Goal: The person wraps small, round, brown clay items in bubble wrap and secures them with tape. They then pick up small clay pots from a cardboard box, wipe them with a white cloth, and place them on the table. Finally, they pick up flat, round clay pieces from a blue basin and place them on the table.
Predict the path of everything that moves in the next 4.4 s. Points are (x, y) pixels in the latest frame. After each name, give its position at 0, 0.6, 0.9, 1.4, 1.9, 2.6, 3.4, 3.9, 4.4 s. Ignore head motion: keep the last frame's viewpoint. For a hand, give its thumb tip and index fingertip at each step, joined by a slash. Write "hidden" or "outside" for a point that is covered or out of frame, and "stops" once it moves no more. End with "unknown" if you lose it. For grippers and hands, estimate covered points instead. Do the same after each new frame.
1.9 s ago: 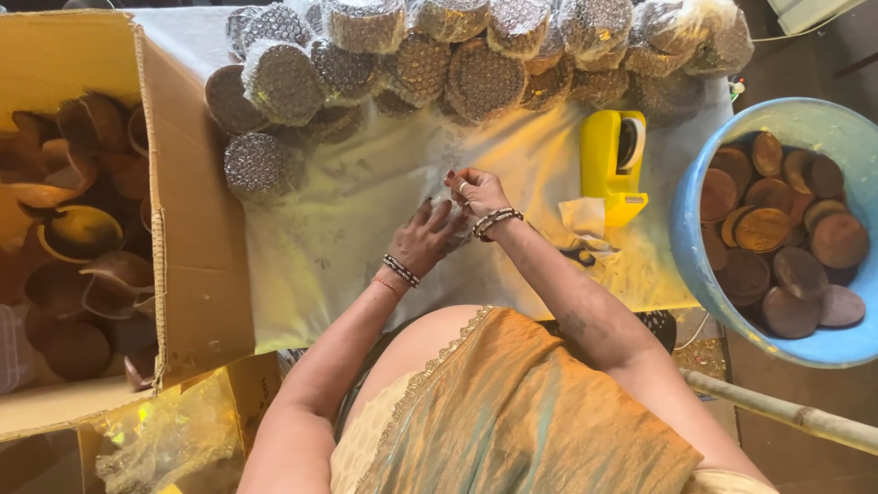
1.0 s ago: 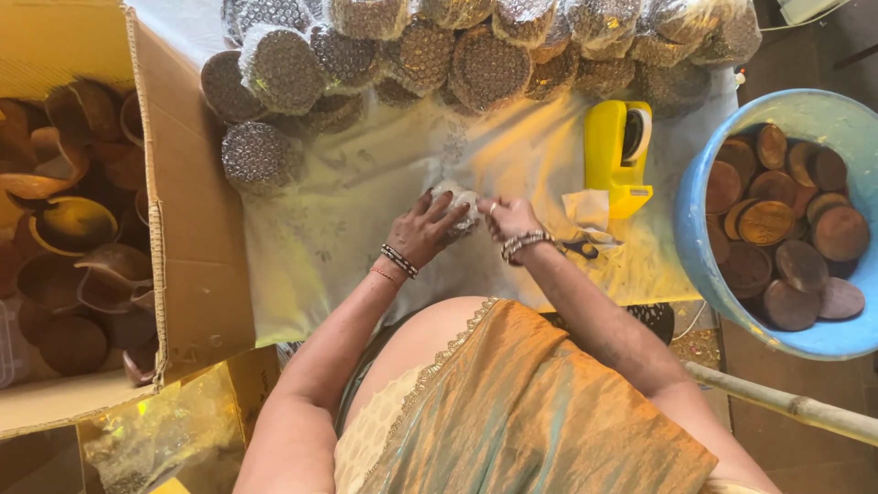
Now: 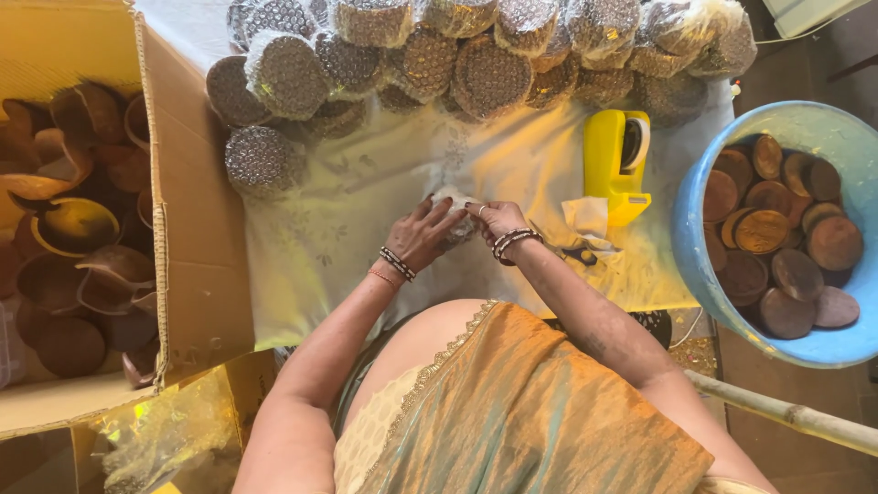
bubble-wrapped clay item: (454, 217) (455, 218) (454, 213) (455, 213) (466, 210) (469, 215) (479, 218) stops
left hand: (448, 244)/(464, 209) (447, 240)/(460, 204) (445, 240)/(448, 196) (444, 241)/(450, 197) (466, 246)/(465, 190) (469, 240)/(472, 199) (467, 247)/(477, 211) stops
right hand: (470, 205)/(476, 218) (472, 210)/(479, 224) (473, 240)/(480, 255) (484, 229)/(474, 220) (480, 223)/(492, 202) (489, 231)/(478, 209) (641, 192)/(644, 199) (653, 191)/(646, 200) (638, 227)/(628, 241)

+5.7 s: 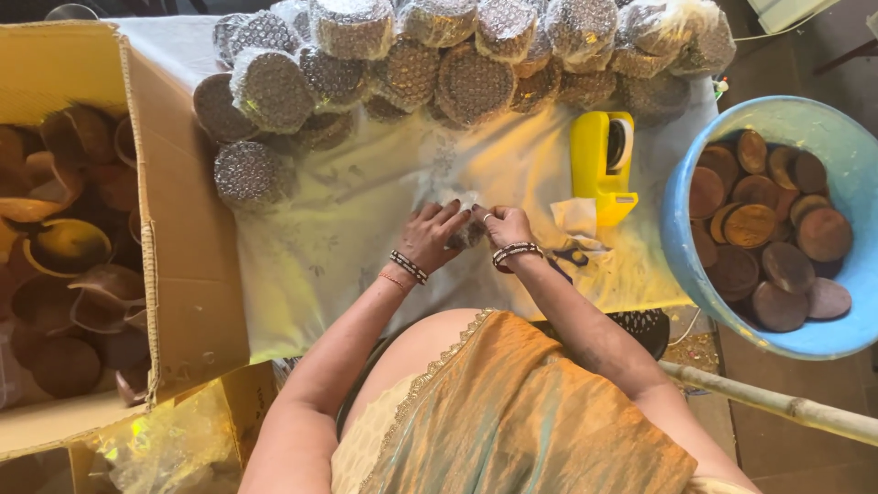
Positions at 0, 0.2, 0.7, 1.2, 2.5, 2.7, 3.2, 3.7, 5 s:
left hand: (457, 251)/(466, 213) (458, 250)/(465, 212) (454, 250)/(468, 207) (451, 248)/(466, 208) (463, 245)/(465, 202) (470, 256)/(472, 194) (456, 261)/(452, 216) (464, 262)/(460, 214) (470, 259)/(473, 213)
right hand: (476, 206)/(481, 224) (475, 208)/(483, 226) (476, 214)/(482, 231) (479, 219)/(483, 239) (488, 225)/(493, 220) (476, 225)/(483, 221) (486, 229)/(488, 221) (494, 218)/(486, 221) (548, 208)/(547, 207)

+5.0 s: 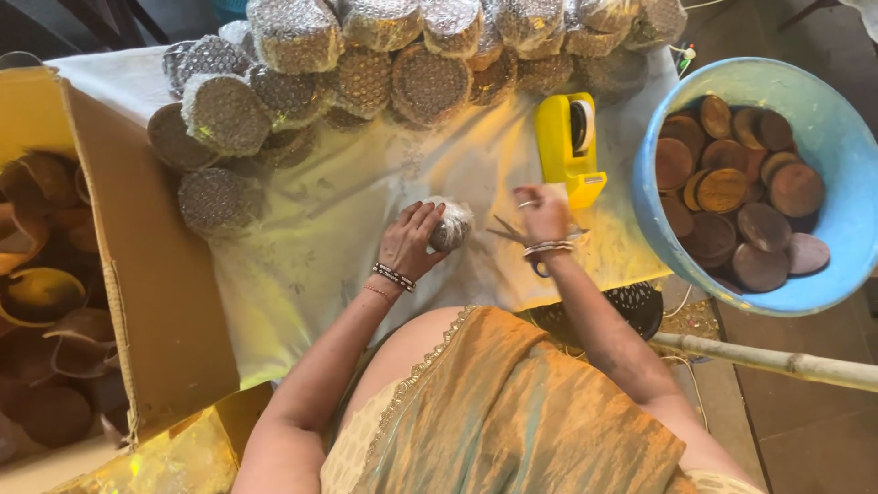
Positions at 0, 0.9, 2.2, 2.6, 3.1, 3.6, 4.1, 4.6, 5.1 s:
bubble-wrapped clay item: (446, 225) (461, 229) (463, 229) (461, 234) (452, 236) (449, 228) (435, 213) (396, 208) (253, 173)
left hand: (445, 253)/(441, 207) (450, 258)/(456, 215) (457, 250)/(462, 216) (454, 244)/(466, 221) (452, 240)/(459, 227) (449, 236)/(457, 221) (440, 233)/(429, 198) (412, 217)/(386, 193) (257, 187)/(257, 182)
right hand: (518, 192)/(517, 190) (604, 168)/(602, 178) (476, 216)/(479, 225) (474, 221)/(484, 233) (476, 226)/(485, 239) (485, 234)/(487, 246) (482, 248)/(481, 256) (488, 239)/(485, 248) (489, 239)/(486, 247)

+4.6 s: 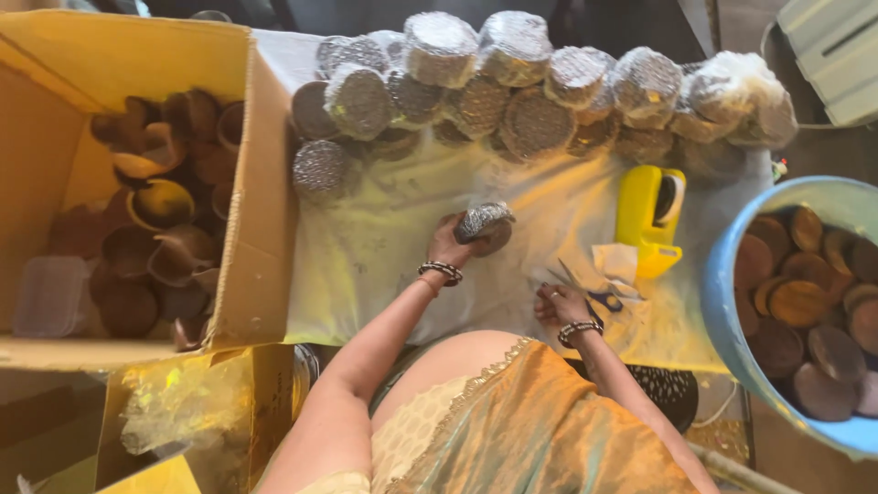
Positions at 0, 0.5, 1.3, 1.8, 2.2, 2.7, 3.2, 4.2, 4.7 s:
bubble-wrapped clay item: (484, 228) (374, 159) (306, 141) (294, 155) stops
notched brown clay pot: (160, 204) (160, 204) (160, 204) (160, 204) (160, 204) (160, 204) (160, 204) (160, 204) (199, 238)
left hand: (486, 242)/(469, 213) (365, 173)/(362, 169) (313, 157)/(281, 176) (449, 264)/(432, 228) (458, 272)/(444, 232) (450, 284)/(432, 253) (479, 335)/(479, 302) (162, 255)/(171, 222) (159, 230)/(175, 210)
right hand: (545, 285)/(539, 294) (546, 286)/(539, 292) (544, 290)/(537, 298) (535, 290)/(530, 296) (535, 295)/(529, 306) (526, 298)/(523, 305) (504, 293)/(502, 278) stops

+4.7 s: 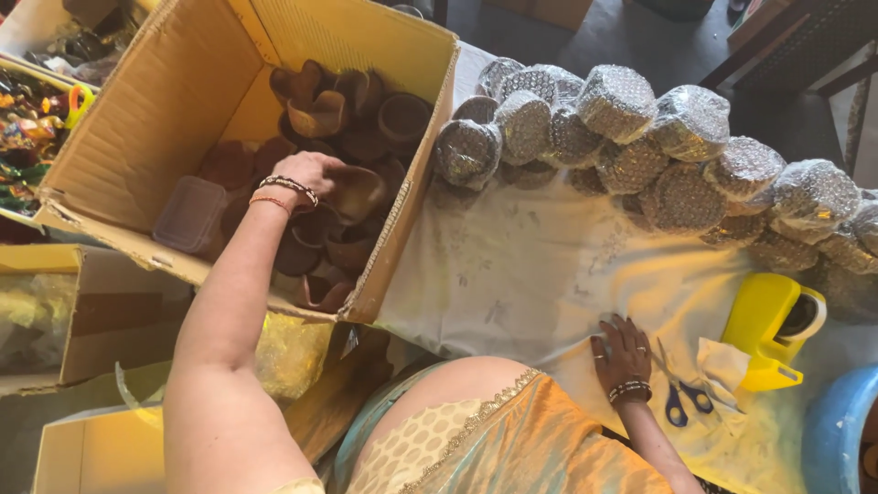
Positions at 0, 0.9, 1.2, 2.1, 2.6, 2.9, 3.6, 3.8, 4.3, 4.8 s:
notched brown clay pot: (353, 193) (313, 166) (317, 163) (329, 157) (432, 187) (498, 295) (488, 288) (477, 287) (552, 313) (558, 303)
round brown clay pot: (405, 119) (405, 119) (405, 119) (367, 123) (502, 129) (545, 280) (526, 259) stops
notched brown clay pot: hidden hidden hidden (301, 104) (412, 81) (514, 228) (496, 225) stops
small white cloth: (722, 365) (722, 365) (722, 365) (722, 365) (722, 365) (722, 365) (722, 365) (715, 356) (685, 374) (678, 376)
left hand: (323, 176)/(339, 163) (306, 144)/(319, 141) (359, 118)/(367, 115) (321, 140)/(345, 129) (429, 148)/(458, 133) (513, 265)/(524, 267) (496, 319)/(483, 298) (475, 318)/(474, 302) (539, 304)/(542, 304) (551, 295)/(555, 297)
right hand: (596, 338)/(604, 323) (596, 340)/(603, 323) (594, 341)/(603, 324) (594, 339)/(603, 322) (596, 335)/(605, 320) (592, 330)/(601, 316) (599, 330)/(605, 318) (660, 346)/(674, 333) (703, 370)/(705, 353) (665, 388)/(676, 374)

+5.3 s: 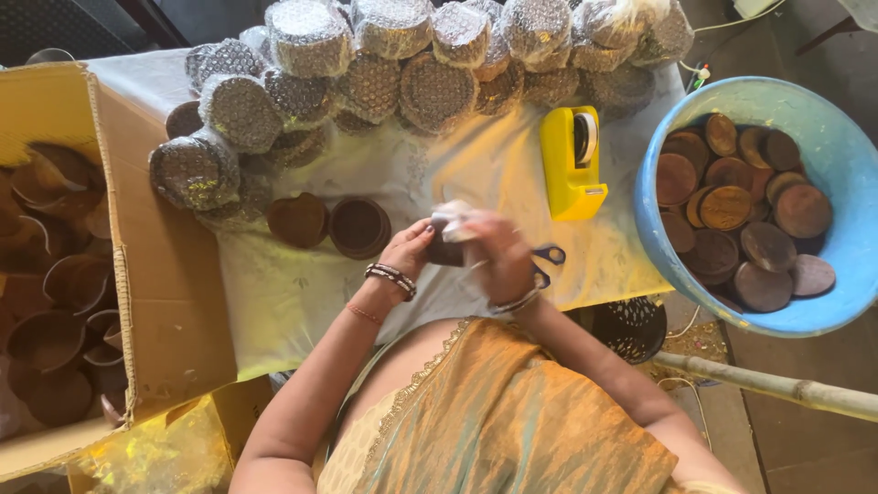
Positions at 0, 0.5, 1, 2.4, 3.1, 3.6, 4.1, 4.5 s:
notched brown clay pot: (446, 242) (477, 235) (455, 233) (412, 215) (415, 249) (424, 234) (410, 226) (416, 212)
small white cloth: (454, 218) (455, 207) (446, 194) (397, 230) (372, 243) (453, 217) (419, 256) (420, 240)
left hand: (432, 228)/(446, 219) (459, 245)/(469, 228) (448, 234)/(459, 219) (382, 192)/(394, 181) (404, 214)/(433, 211) (408, 213)/(412, 195) (389, 192)/(409, 184) (395, 202)/(409, 182)
right hand: (468, 234)/(466, 225) (482, 192)/(468, 191) (457, 213)/(453, 198) (425, 252)/(410, 244) (404, 247)/(392, 237) (472, 188)/(455, 194) (414, 263)/(417, 233) (420, 247)/(421, 238)

